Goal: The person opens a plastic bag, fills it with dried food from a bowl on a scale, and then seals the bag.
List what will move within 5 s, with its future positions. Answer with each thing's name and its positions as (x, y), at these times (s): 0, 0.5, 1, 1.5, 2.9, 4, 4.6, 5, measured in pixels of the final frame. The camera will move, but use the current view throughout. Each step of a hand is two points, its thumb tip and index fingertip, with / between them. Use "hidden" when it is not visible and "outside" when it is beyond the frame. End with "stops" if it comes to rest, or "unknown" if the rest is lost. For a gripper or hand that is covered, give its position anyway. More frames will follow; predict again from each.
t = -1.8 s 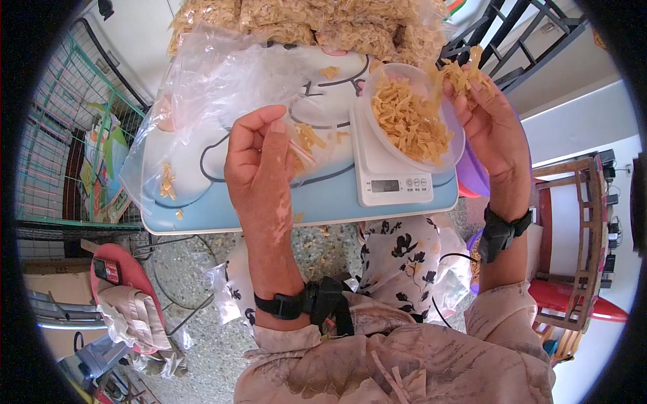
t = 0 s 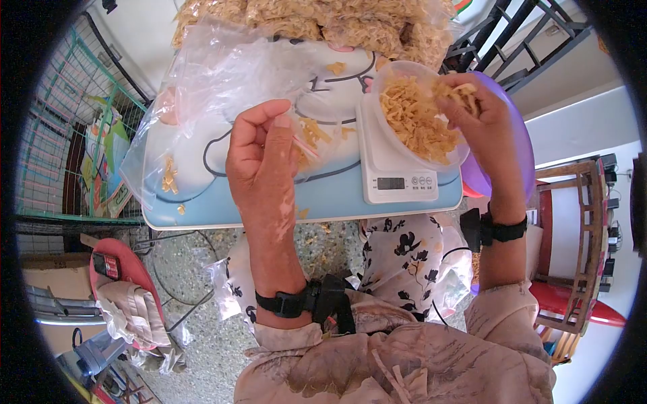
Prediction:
small clear zip bag: (309, 141) (311, 143) (297, 146) (289, 160) (282, 149) (262, 154) (257, 150) (275, 150)
handful of dried yellow food strips: (458, 96) (468, 81) (357, 101) (307, 139) (288, 130) (274, 139) hidden hidden
left hand: (285, 117)/(284, 105) (287, 118)/(285, 106) (275, 118)/(270, 102) (271, 120)/(262, 101) (252, 126)/(250, 114) (230, 128)/(225, 115) (224, 133)/(215, 123) (217, 140)/(212, 128)
right hand: (444, 102)/(446, 86) (478, 84)/(467, 70) (349, 111)/(344, 84) (312, 144)/(303, 121) (291, 144)/(295, 128) (300, 138)/(297, 122) (296, 202)/(281, 174) (445, 114)/(435, 84)

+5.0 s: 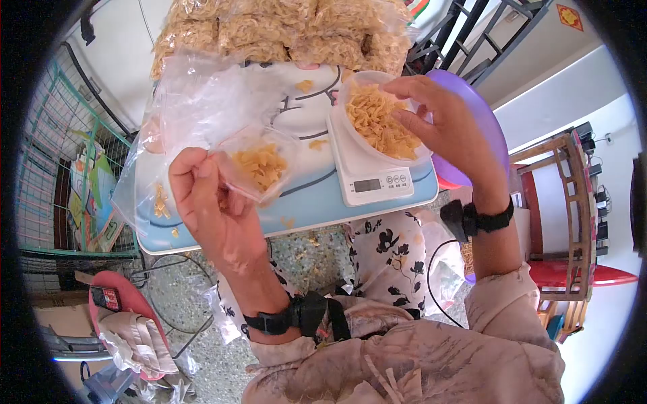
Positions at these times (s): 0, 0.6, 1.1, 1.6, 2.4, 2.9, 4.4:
small clear zip bag: (257, 165) (278, 159) (273, 162) (276, 162) (275, 161) (276, 161) (260, 173)
handful of dried yellow food strips: hidden (380, 108) (414, 80) (412, 83) (407, 83) (411, 82) (270, 162)
left hand: (206, 160)/(201, 150) (235, 145)/(230, 134) (230, 148)/(225, 136) (231, 143)/(232, 137) stops
right hand: (405, 114)/(392, 88) (381, 114)/(368, 87) (418, 83)/(413, 79) (426, 87)/(416, 80) (412, 88)/(405, 76) (418, 85)/(411, 70) (286, 163)/(270, 151)

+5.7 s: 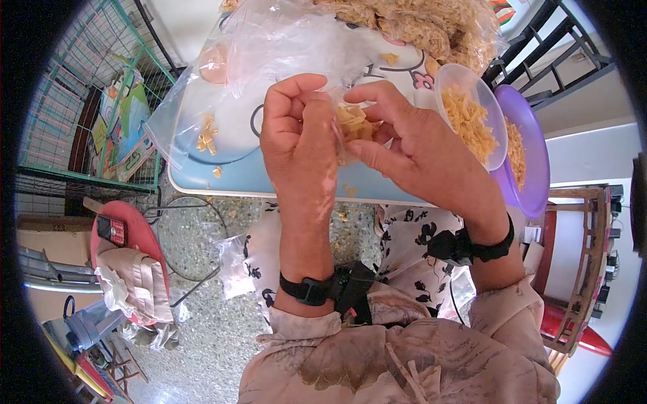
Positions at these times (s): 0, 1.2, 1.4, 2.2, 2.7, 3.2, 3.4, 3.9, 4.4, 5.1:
small clear zip bag: (350, 123) (347, 114) (332, 113) (350, 123) stops
handful of dried yellow food strips: hidden hidden hidden hidden hidden hidden hidden hidden (461, 107) (495, 92)
left hand: (329, 94)/(320, 81) (326, 93)/(320, 84) (302, 94)/(294, 85) (308, 91)/(301, 83) (307, 91)/(300, 82) (306, 89)/(301, 82) stops
right hand: (365, 137)/(367, 101) (355, 165)/(338, 143) (347, 165)/(329, 140) (482, 146)/(491, 135) (486, 139)/(486, 124) (509, 111)/(511, 102) (485, 105)/(486, 91) (477, 118)/(482, 83) (471, 119)/(471, 100) (489, 92)/(486, 83)

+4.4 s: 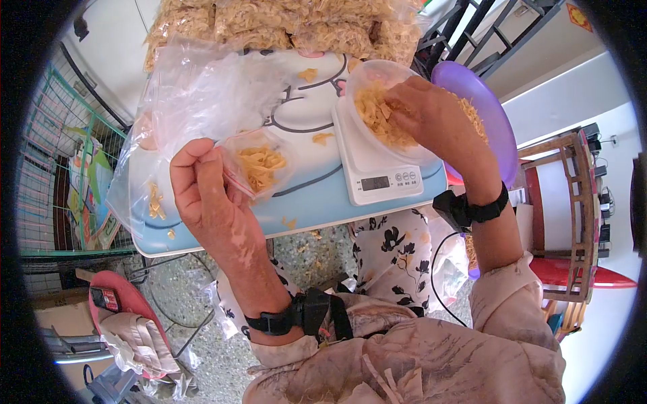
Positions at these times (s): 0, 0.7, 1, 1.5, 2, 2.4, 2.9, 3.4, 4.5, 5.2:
small clear zip bag: (256, 165) (256, 166) (257, 164) (259, 164) (258, 166) (250, 171) (248, 178) (248, 175) (232, 165) (249, 167)
handful of dried yellow food strips: (384, 105) (417, 78) (420, 81) (412, 86) (349, 106) (266, 142) (247, 163) (263, 153) (246, 151) (252, 163)
left hand: (209, 148)/(202, 140) (210, 147)/(204, 140) (209, 148)/(205, 140) (211, 147)/(205, 140) (218, 146)/(212, 138) (218, 148)/(214, 139) (216, 150)/(210, 139) (222, 146)/(217, 133) (208, 152)/(199, 139) (206, 155)/(204, 138)
right hand: (398, 115)/(394, 94) (408, 81)/(404, 71) (428, 64)/(413, 57) (425, 71)/(407, 62) (359, 82)/(347, 70) (269, 131)/(261, 115) (254, 159)/(254, 152) (260, 160)/(263, 149) (262, 146)/(259, 128) (292, 169)/(256, 147)

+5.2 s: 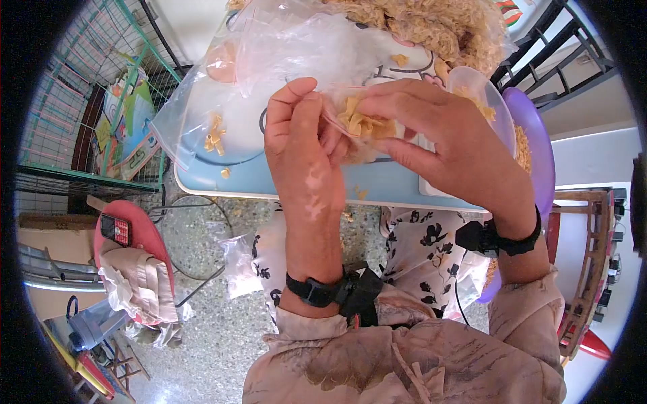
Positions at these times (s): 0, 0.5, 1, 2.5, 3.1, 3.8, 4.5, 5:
small clear zip bag: (359, 121) (349, 131) (341, 129) (344, 108) (359, 107) (375, 107) stops
left hand: (318, 93)/(314, 78) (330, 89)/(320, 77) (314, 91)/(308, 80) (289, 89)/(280, 80) (305, 88)/(303, 81) (332, 86)/(327, 77) (334, 87)/(328, 76) (338, 85)/(337, 78)
right hand: (398, 137)/(374, 104) (368, 152)/(366, 130) (373, 155)/(346, 127) (374, 204)/(365, 195) (478, 147)/(477, 132) (472, 130)/(460, 106) (500, 111)/(500, 108) (490, 120)/(487, 94)

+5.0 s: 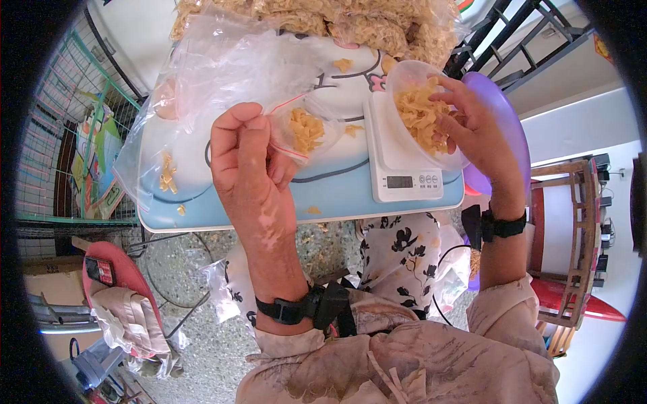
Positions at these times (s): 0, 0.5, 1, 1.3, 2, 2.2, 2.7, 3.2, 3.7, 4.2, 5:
small clear zip bag: (304, 128) (303, 130) (303, 129) (304, 129) (304, 130) (299, 133) (288, 139) (271, 145) (267, 139) (255, 140) (258, 150)
handful of dried yellow food strips: hidden hidden hidden (435, 108) (457, 84) (461, 87) (309, 129) (284, 134) (276, 132) (264, 133) (281, 136)
right hand: (442, 114)/(436, 86) (440, 112)/(436, 100) (429, 121)/(424, 101) (433, 113)/(431, 102) (475, 89)/(461, 73) (476, 90)/(461, 74) (312, 133)/(299, 114) (288, 138)/(278, 122) (295, 138)/(270, 112) (276, 139)/(263, 117) (305, 131)/(293, 111)

